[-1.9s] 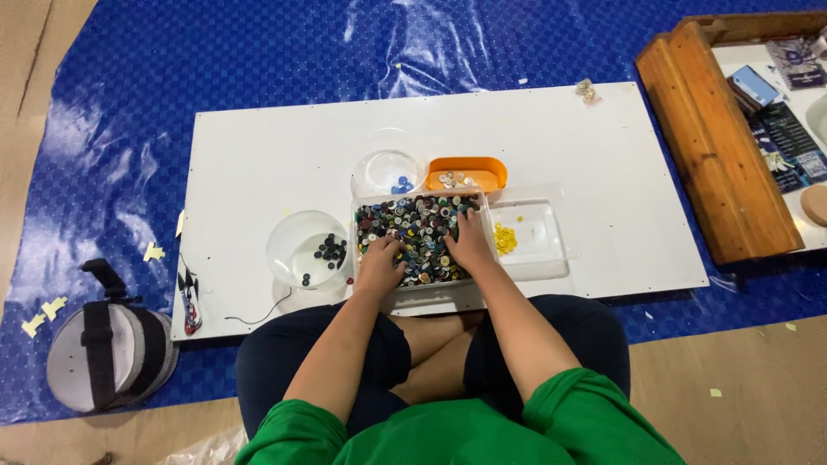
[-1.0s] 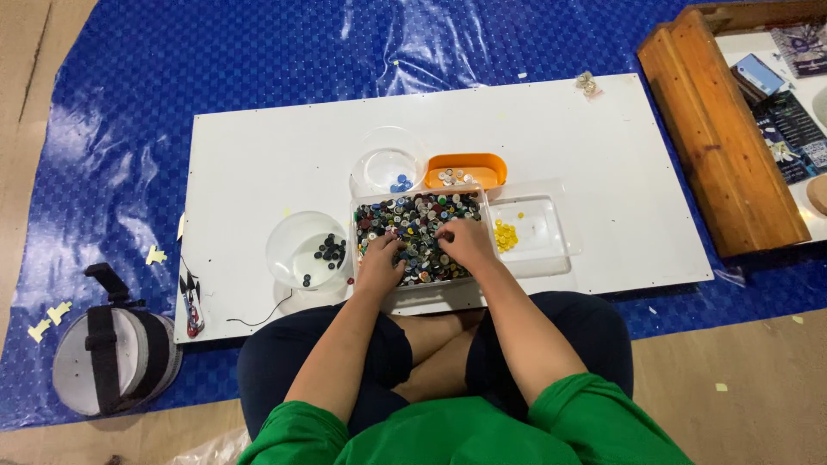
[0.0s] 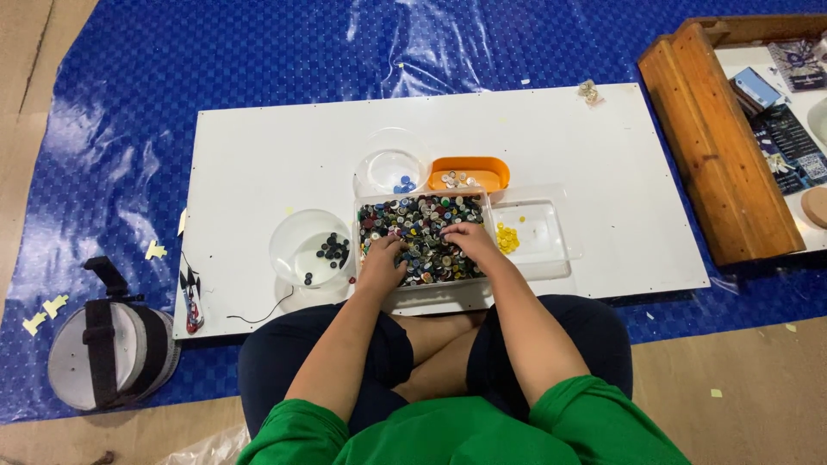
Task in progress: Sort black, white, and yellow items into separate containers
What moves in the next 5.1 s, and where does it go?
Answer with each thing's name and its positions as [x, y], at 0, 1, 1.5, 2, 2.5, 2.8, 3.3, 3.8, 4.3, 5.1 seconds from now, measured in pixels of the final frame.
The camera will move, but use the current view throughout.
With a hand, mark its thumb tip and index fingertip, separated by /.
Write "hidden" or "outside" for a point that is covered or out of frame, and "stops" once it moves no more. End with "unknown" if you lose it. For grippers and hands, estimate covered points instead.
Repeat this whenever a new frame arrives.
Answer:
dark blue button: hidden hidden [448, 228] [424, 206] [391, 194] stops
left hand: [404, 263]/[407, 250] [405, 264]/[407, 250] [405, 265]/[407, 251] [411, 268]/[410, 252] [412, 268]/[410, 251] [411, 269]/[410, 252] [406, 261]/[406, 258] [415, 262]/[402, 239] [406, 253]/[409, 248] [440, 280]/[447, 269]
right hand: [445, 235]/[443, 232] [451, 239]/[442, 231] [450, 235]/[446, 229] [435, 212]/[429, 205] [429, 201]/[423, 188] [443, 217]/[433, 206] [457, 233]/[451, 225] [419, 257]/[417, 242] [457, 240]/[448, 238] [452, 237]/[447, 230]

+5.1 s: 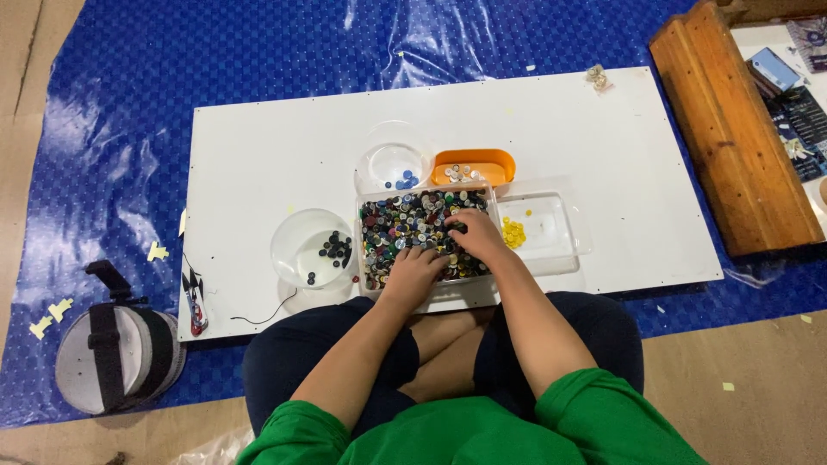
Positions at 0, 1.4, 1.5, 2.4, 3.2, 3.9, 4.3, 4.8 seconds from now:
black button: hidden hidden [382, 236] [332, 238] hidden hidden hidden hidden
white button: hidden hidden hidden hidden hidden [453, 203] [460, 177] hidden
left hand: [438, 273]/[445, 261] [415, 250]/[416, 236] [394, 237]/[394, 224] [346, 236]/[333, 235] [396, 251]/[402, 241] [405, 255]/[403, 251] [406, 256]/[405, 246] [408, 258]/[410, 243]
right hand: [449, 228]/[444, 221] [454, 227]/[448, 223] [450, 230]/[444, 225] [423, 245]/[425, 240] [436, 230]/[437, 235] [456, 203]/[456, 206] [466, 175]/[468, 180] [451, 239]/[450, 242]

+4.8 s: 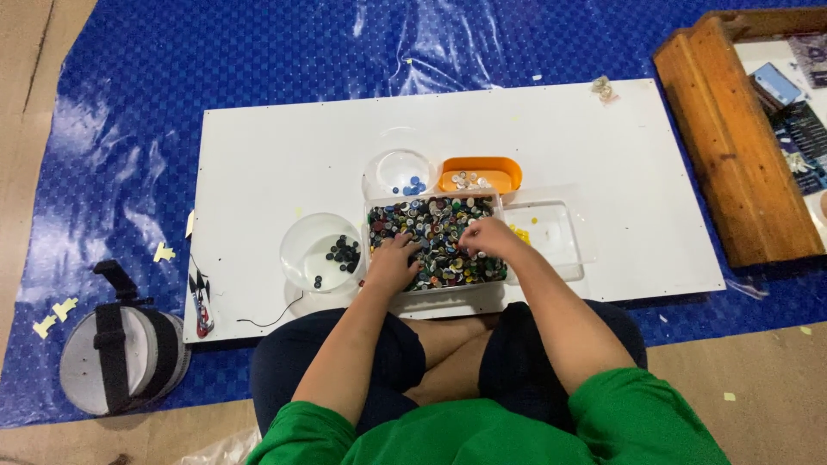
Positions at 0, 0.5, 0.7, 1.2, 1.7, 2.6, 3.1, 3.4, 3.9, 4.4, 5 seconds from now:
yellow button: hidden hidden hidden [466, 250] [485, 233] [530, 218] hidden hidden hidden hidden hidden
yellow button: hidden hidden hidden hidden hidden hidden hidden hidden hidden [511, 225] [522, 239]
right hand: [463, 244]/[461, 247] [471, 268]/[461, 260] [470, 269]/[460, 263] [465, 254]/[464, 257] [481, 240]/[483, 236] [529, 219]/[533, 212] [515, 245]/[519, 244] [487, 262]/[487, 267] [468, 269]/[474, 272] [512, 228]/[520, 227] [521, 240]/[531, 244]

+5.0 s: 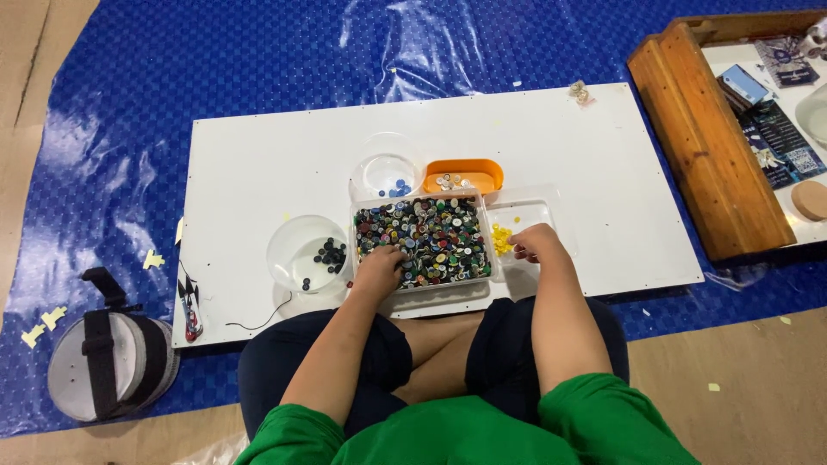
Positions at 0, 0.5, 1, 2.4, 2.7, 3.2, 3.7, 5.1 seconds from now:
left hand: [399, 270]/[405, 260] [399, 264]/[404, 261] [410, 266]/[394, 240] [395, 255]/[405, 244] [394, 255]/[406, 244] [409, 265]/[410, 245] [414, 271]/[412, 243] [391, 252]/[406, 241]
right hand: [506, 242]/[516, 246] [506, 242]/[513, 244] [439, 244]/[447, 227] [444, 238]/[435, 229] [457, 232]/[444, 223] [448, 236]/[442, 227] [438, 233]/[436, 230] [420, 201]/[421, 204]

